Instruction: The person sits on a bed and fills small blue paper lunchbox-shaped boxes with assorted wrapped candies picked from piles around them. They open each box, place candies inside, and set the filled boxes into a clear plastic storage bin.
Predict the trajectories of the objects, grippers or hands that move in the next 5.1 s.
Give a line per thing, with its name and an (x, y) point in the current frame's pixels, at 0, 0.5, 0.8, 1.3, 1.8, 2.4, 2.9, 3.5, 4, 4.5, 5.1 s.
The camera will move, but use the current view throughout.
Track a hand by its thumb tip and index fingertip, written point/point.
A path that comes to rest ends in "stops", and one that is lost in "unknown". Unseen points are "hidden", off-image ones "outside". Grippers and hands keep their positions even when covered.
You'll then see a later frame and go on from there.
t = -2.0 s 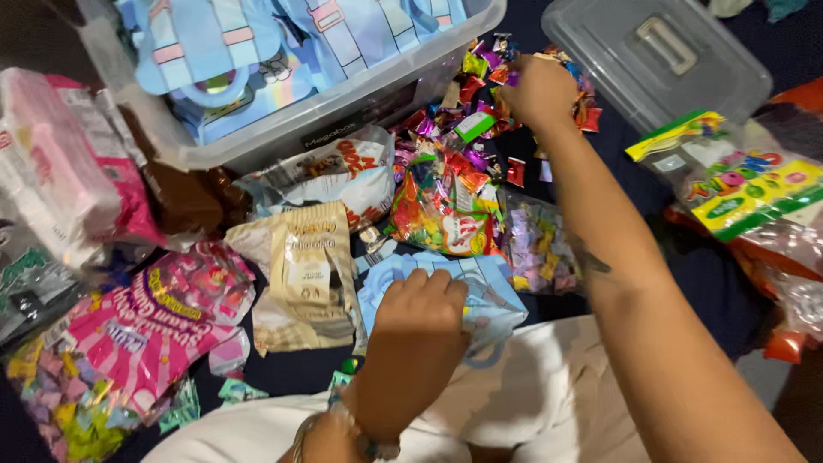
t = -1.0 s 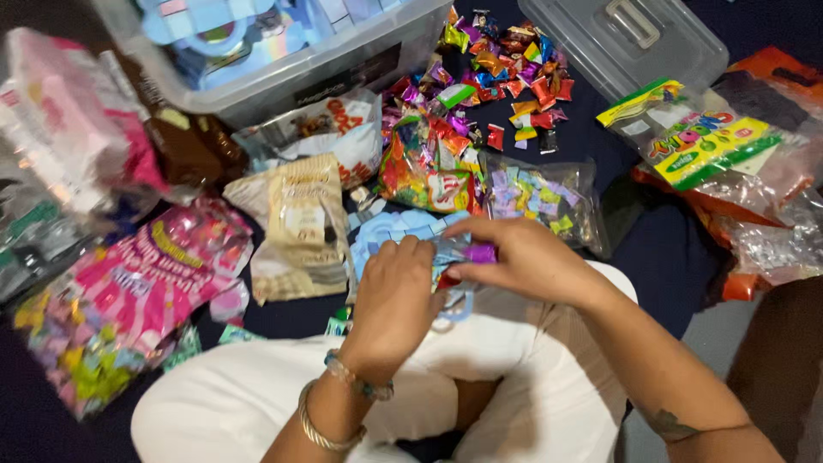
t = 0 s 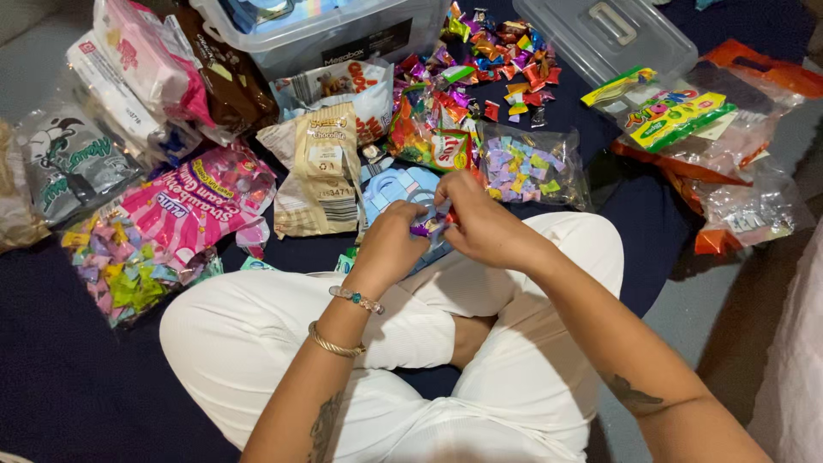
blue lunchbox-shaped treat pouch: (428, 244) (405, 233) (402, 188) (391, 179) (399, 191) (401, 205) (393, 192) (389, 195) (377, 186) (362, 180) (367, 177)
handful of purple and red foil candies: (427, 226) (415, 213) (395, 178) (391, 168) (398, 181) (389, 187) (382, 191) (378, 191) hidden hidden hidden
white candy in clear wrapper: (372, 154) (372, 154) (372, 154) (372, 154) (372, 154) (372, 154) (370, 155) (406, 164) (382, 196) stops
left hand: (420, 239)/(423, 210) (407, 220)/(411, 196) (382, 194)/(385, 173) (379, 185)/(384, 159) (387, 195)/(394, 173) (384, 200)/(392, 169) (368, 193)/(383, 168) (369, 195)/(378, 169) (358, 193)/(364, 165) (347, 185)/(356, 161) (349, 184)/(355, 157)
right hand: (448, 225)/(439, 194) (417, 238)/(424, 229) (440, 123)/(439, 122) (424, 129)/(429, 122) (426, 132)/(428, 129) (409, 196)/(405, 191) (371, 145)/(366, 141) (400, 160)/(400, 142) (346, 118)/(338, 117) (331, 119)/(336, 121) (328, 111)/(320, 111)

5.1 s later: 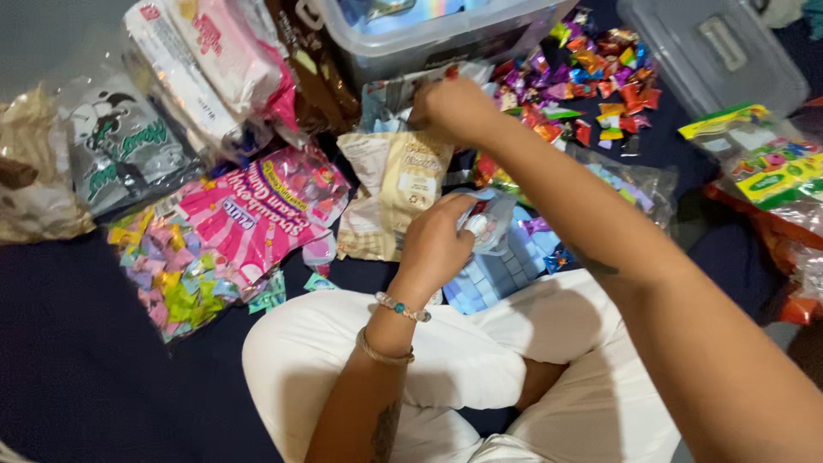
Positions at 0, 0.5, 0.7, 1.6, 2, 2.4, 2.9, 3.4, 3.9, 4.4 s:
blue lunchbox-shaped treat pouch: (486, 225) (482, 232) (482, 227) (470, 231) (461, 228) (470, 211) (470, 241) (466, 232) (471, 222) (473, 221)
left hand: (463, 230)/(473, 199) (462, 231)/(473, 201) (460, 229)/(473, 199) (449, 223)/(460, 194) (451, 214)/(451, 201) (459, 218)/(448, 189) (458, 219)/(459, 200) (443, 229)/(456, 203) (453, 227)/(464, 201) (452, 227)/(460, 198)
right hand: (426, 126)/(415, 123) (414, 128)/(411, 128) (416, 135)/(411, 131) (483, 235)/(480, 230) (425, 199)/(430, 191) (329, 218)/(329, 205) (401, 198)/(391, 178) (479, 229)/(481, 227) (289, 275)/(287, 273) (289, 255)/(291, 248)

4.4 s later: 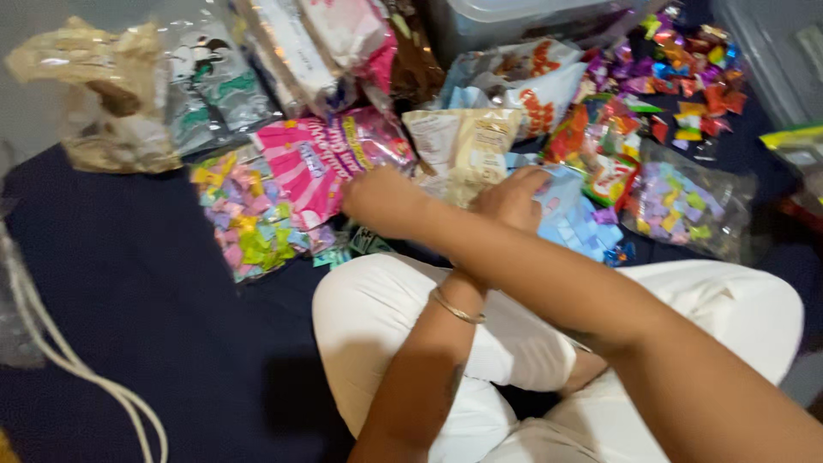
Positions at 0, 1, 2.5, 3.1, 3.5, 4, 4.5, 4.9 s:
blue lunchbox-shaped treat pouch: (556, 199) (602, 236) (710, 271) (734, 275) (726, 262) (699, 200) outside outside
left hand: (532, 203)/(545, 175) (567, 222)/(594, 210) (695, 245)/(683, 231) (717, 251)/(695, 246) (700, 230)/(677, 224) (675, 144)/(670, 141) outside outside
right hand: (366, 212)/(368, 206) (626, 265)/(626, 239) (721, 258)/(742, 225) (731, 263)/(741, 244) (738, 261)/(752, 251) (727, 184)/(719, 163) outside (564, 207)/(558, 174)

